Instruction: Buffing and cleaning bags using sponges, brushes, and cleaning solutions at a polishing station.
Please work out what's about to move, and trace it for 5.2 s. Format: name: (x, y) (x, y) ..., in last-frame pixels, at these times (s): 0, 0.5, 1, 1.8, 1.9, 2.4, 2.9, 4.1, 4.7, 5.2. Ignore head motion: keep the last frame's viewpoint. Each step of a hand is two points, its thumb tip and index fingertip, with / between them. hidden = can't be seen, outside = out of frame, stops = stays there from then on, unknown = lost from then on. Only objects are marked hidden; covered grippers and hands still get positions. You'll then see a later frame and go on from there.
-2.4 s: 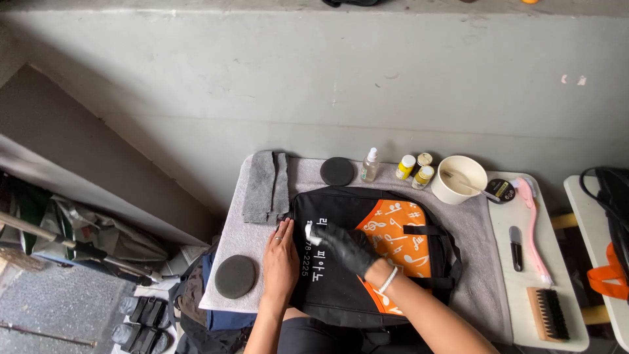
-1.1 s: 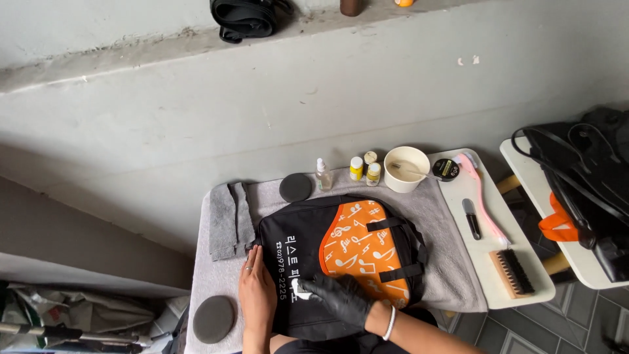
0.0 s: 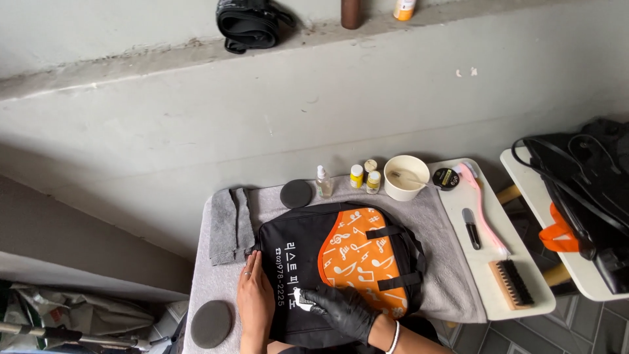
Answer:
white-headed brush with black handle: (306, 300) (302, 241) (301, 267) (297, 275) (305, 269) (286, 235) (288, 262) (298, 323) (336, 311) (279, 323)
right hand: (313, 307)/(300, 292) (317, 247)/(298, 231) (309, 272)/(296, 257) (303, 281)/(292, 267) (311, 275)/(300, 262) (301, 245)/(281, 226) (300, 269)/(283, 256) (308, 338)/(292, 322) (349, 317)/(327, 304) (277, 340)/(265, 321)

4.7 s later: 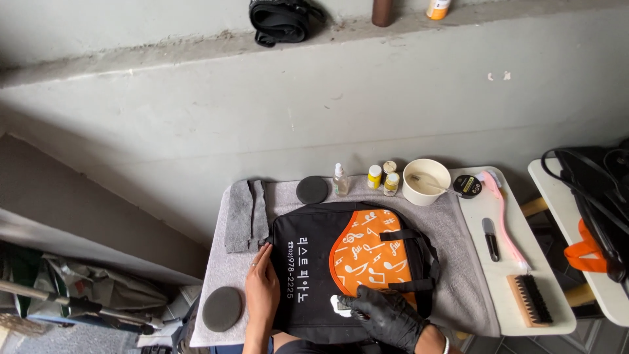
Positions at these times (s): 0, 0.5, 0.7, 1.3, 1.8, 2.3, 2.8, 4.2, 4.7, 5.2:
white-headed brush with black handle: (344, 307) (287, 312) (291, 302) (310, 279) (297, 260) (305, 233) (310, 226) (289, 293) (337, 310) (293, 309)
right hand: (357, 314)/(336, 298) (285, 328)/(274, 308) (296, 308)/(285, 295) (320, 286)/(308, 273) (307, 270)/(290, 252) (318, 240)/(299, 223) (320, 236)/(308, 217) (299, 304)/(278, 288) (349, 319)/(330, 304) (299, 315)/(285, 302)

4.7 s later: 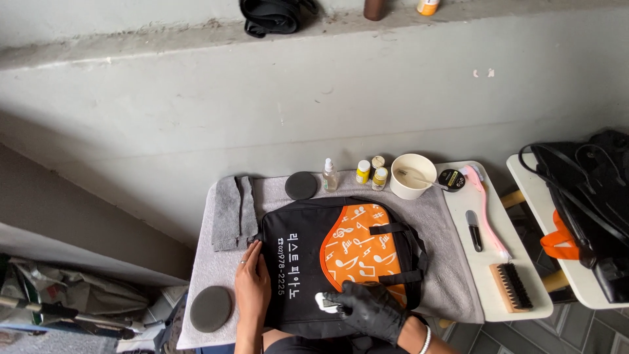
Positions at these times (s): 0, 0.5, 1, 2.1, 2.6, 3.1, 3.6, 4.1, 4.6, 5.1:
white-headed brush with black handle: (330, 304) (287, 305) (310, 254) (301, 214) (348, 205) (307, 256) (316, 229) (294, 272) (296, 236) (315, 255)
right hand: (343, 312)/(324, 297) (293, 310)/(279, 297) (322, 261)/(306, 244) (307, 220)/(296, 208) (354, 209)/(346, 194) (317, 263)/(302, 248) (322, 236)/(313, 223) (307, 278)/(288, 268) (307, 243)/(293, 228) (319, 260)/(312, 242)

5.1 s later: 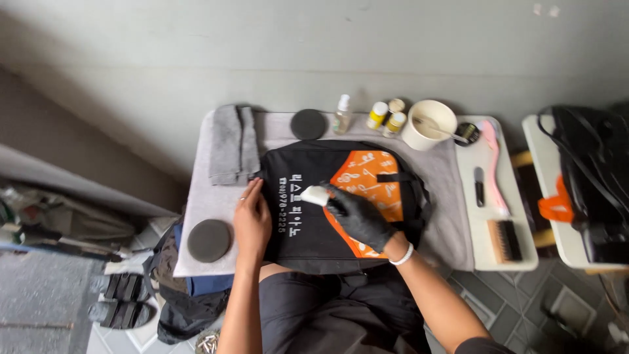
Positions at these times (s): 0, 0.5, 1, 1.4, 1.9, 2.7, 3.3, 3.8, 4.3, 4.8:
white-headed brush with black handle: (319, 198) (434, 183) (444, 193) stops
wooden brush with black bristles: (504, 241) (504, 241) (503, 238) (489, 228) (353, 157) (287, 208) (315, 159) (317, 248) (332, 154) (302, 219)
left hand: (260, 199)/(262, 181) (261, 198)/(263, 182) (261, 197)/(260, 182) (260, 199)/(260, 183) (262, 194)/(263, 181) (263, 180)/(265, 169) (272, 179)/(264, 169) (269, 178)/(265, 169) stops
right hand: (323, 203)/(318, 184) (437, 184)/(436, 181) (490, 237)/(519, 234) (477, 234)/(508, 227) (348, 165)/(356, 142) (294, 210)/(278, 194) (318, 167)/(310, 147) (326, 257)/(307, 242) (334, 162)/(332, 139) (307, 226)/(298, 205)

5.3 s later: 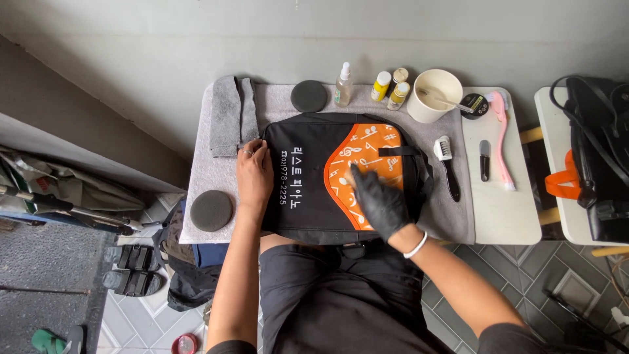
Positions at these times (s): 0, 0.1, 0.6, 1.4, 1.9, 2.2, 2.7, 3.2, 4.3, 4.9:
wooden brush with black bristles: (358, 179) (350, 159) (330, 131) (477, 197) (482, 200) stops
round black sponge pad: (211, 210) (211, 210) (211, 210) (210, 210) (321, 201) (289, 132) (289, 191) (302, 129) (334, 141) (324, 143)
left hand: (267, 150)/(267, 143) (267, 151)/(268, 143) (266, 150)/(268, 142) (225, 206)/(204, 195) (320, 190)/(319, 180) (265, 149)/(257, 126) (257, 150)/(253, 125) (269, 153)/(267, 123) (284, 150)/(280, 137) (283, 150)/(279, 138)
right hand: (356, 185)/(351, 165) (346, 169)/(349, 144) (334, 137)/(328, 117) (485, 194)/(495, 187) (313, 200)/(310, 179) (292, 135)/(280, 124) (278, 196)/(265, 194) (300, 136)/(287, 122) (333, 149)/(320, 131) (319, 155)/(314, 137)

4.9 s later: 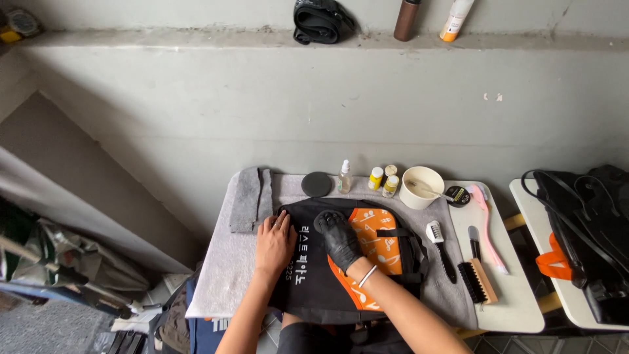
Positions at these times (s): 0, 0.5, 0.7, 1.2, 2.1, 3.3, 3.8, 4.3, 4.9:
round black sponge pad: (328, 223) (329, 227) (328, 227) (328, 224) (326, 223) (328, 298) (334, 219) (311, 255) (327, 225)
right hand: (323, 233)/(319, 217) (328, 239)/(321, 220) (326, 238)/(319, 220) (324, 235)/(318, 218) (321, 234)/(316, 216) (340, 309)/(317, 292) (328, 219)/(327, 212) (308, 267)/(295, 255) (329, 231)/(316, 218)

